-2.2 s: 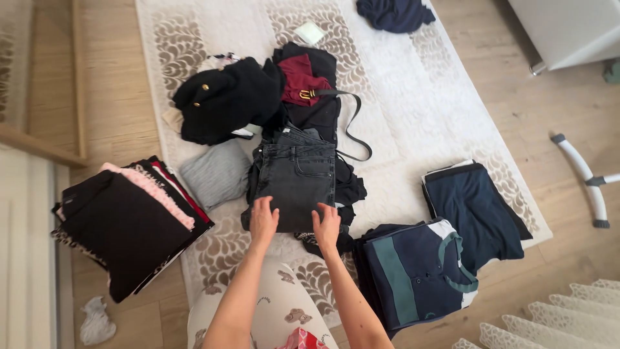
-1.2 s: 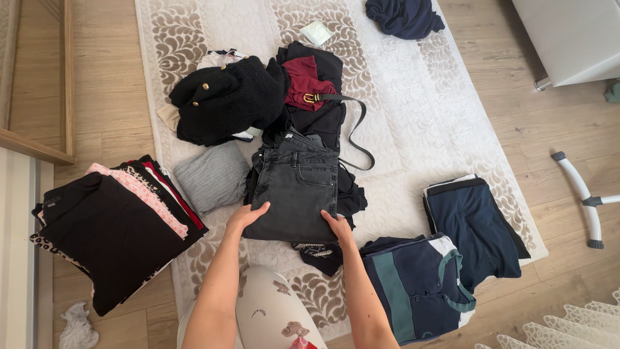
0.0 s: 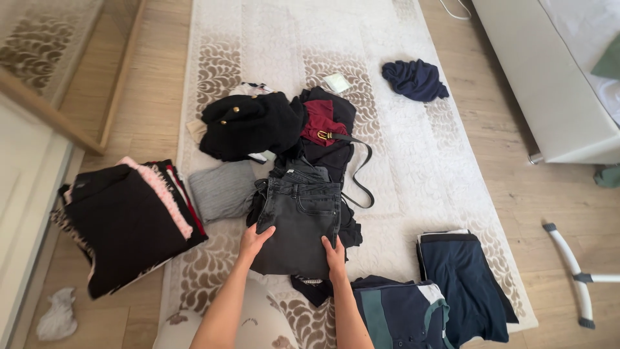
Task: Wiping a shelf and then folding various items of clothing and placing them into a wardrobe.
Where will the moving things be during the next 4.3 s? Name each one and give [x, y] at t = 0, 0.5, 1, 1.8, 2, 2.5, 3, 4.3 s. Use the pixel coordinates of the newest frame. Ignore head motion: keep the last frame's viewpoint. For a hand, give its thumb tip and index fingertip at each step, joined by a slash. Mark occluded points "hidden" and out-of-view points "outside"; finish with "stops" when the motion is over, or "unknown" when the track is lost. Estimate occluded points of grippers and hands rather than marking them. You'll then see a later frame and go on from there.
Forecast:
folded dark grey jeans: [298, 226] [255, 245] [125, 313] outside outside outside outside outside
left hand: [273, 227]/[269, 219] [220, 271]/[215, 264] outside outside outside outside outside [151, 325]/[145, 327]
right hand: [323, 236]/[323, 230] [287, 262]/[286, 251] [158, 326]/[154, 314] outside outside outside outside [195, 315]/[203, 307]

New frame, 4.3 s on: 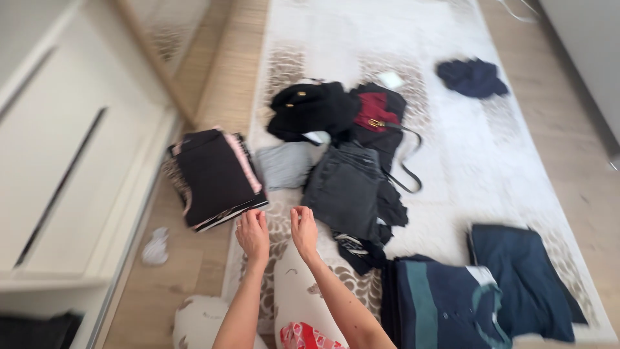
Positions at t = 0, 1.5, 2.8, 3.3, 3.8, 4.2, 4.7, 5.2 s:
folded charcoal elastic-waist pants: [344, 191] [344, 161] [189, 227] [103, 331] outside outside outside outside
left hand: [263, 212]/[259, 214] [320, 171]/[316, 175] [169, 258]/[171, 257] outside outside outside outside outside
right hand: [293, 209]/[296, 209] [360, 186]/[366, 192] [244, 217]/[244, 210] [179, 281]/[178, 275] outside/[105, 348] outside [47, 332]/[31, 314] [51, 328]/[56, 292]

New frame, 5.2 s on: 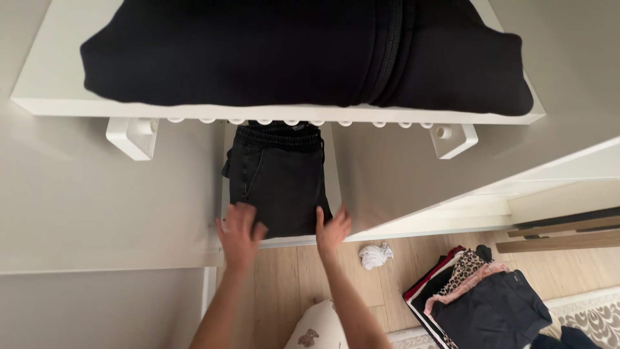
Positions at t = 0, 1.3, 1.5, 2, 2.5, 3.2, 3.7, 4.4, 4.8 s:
folded charcoal elastic-waist pants: [277, 182] [282, 173] [282, 163] [282, 163] [282, 163] hidden hidden hidden hidden
stack of folded black trousers: [228, 165] [279, 211] [279, 209] hidden hidden hidden hidden hidden hidden
left hand: [262, 225]/[251, 207] [261, 213]/[281, 183] [275, 228]/[279, 193] [303, 255]/[313, 240] [371, 328]/[386, 321] outside outside outside outside
right hand: [318, 209]/[343, 202] [320, 197]/[308, 203] [318, 202]/[311, 209] [350, 249]/[339, 248] outside/[399, 339] outside outside outside outside

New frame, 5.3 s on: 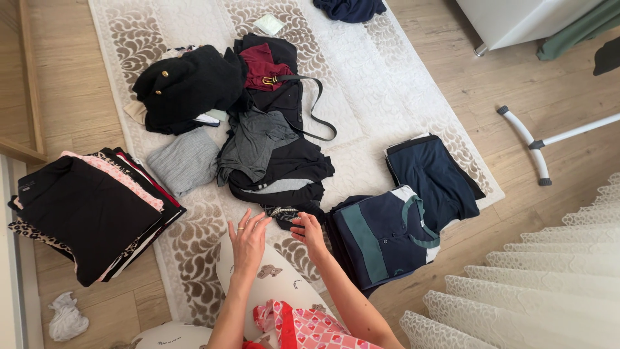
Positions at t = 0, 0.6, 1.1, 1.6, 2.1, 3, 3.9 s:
crumpled grey garment: [254, 142] [254, 142] [254, 142] [254, 142] [256, 137] [263, 163] [341, 154]
left hand: [263, 229]/[268, 219] [261, 229]/[266, 219] [250, 232]/[254, 222] [241, 220]/[246, 212] [232, 211]/[236, 204] [264, 188]/[263, 172] [261, 177]/[250, 160]
right hand: [304, 213]/[298, 214] [302, 212]/[296, 213] [288, 209]/[284, 211] [257, 188]/[262, 173] [260, 180]/[260, 169] [288, 210]/[284, 206] [318, 140]/[322, 130]

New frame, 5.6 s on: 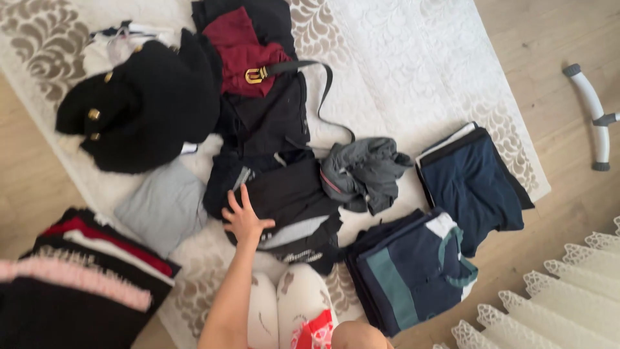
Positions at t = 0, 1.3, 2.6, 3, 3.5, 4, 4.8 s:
black zip jacket with white stripes: [286, 211] [296, 286] [292, 348] outside outside outside [279, 343]
left hand: [272, 223]/[242, 185] [275, 296]/[262, 287] [264, 298]/[228, 284] [167, 282]/[170, 272] outside outside [248, 318]/[246, 303]
right hand: [365, 324]/[361, 310] [303, 276]/[320, 266] [330, 311]/[344, 292] [384, 271]/[387, 267] outside outside [299, 308]/[298, 295]

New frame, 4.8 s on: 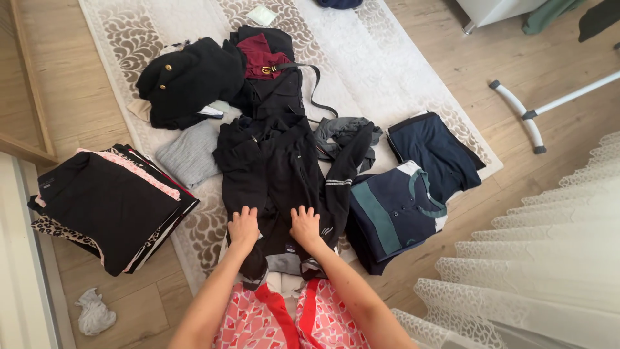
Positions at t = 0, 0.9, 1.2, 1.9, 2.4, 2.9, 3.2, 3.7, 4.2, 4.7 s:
left hand: [255, 225]/[254, 211] [258, 181]/[261, 171] [264, 181]/[259, 173] [268, 158]/[266, 154] [279, 155]/[280, 152] [281, 158]/[281, 153] [282, 159]/[282, 154] [275, 152]/[273, 148] [278, 162]/[277, 161] [287, 234]/[285, 232]
right hand: [295, 225]/[294, 212] [267, 179]/[263, 172] [270, 186]/[274, 171] [293, 161]/[293, 158] [286, 157]/[282, 163] [285, 160]/[285, 167] [286, 161]/[286, 166] [283, 152]/[284, 153] [282, 141]/[281, 143] [283, 89]/[288, 90]

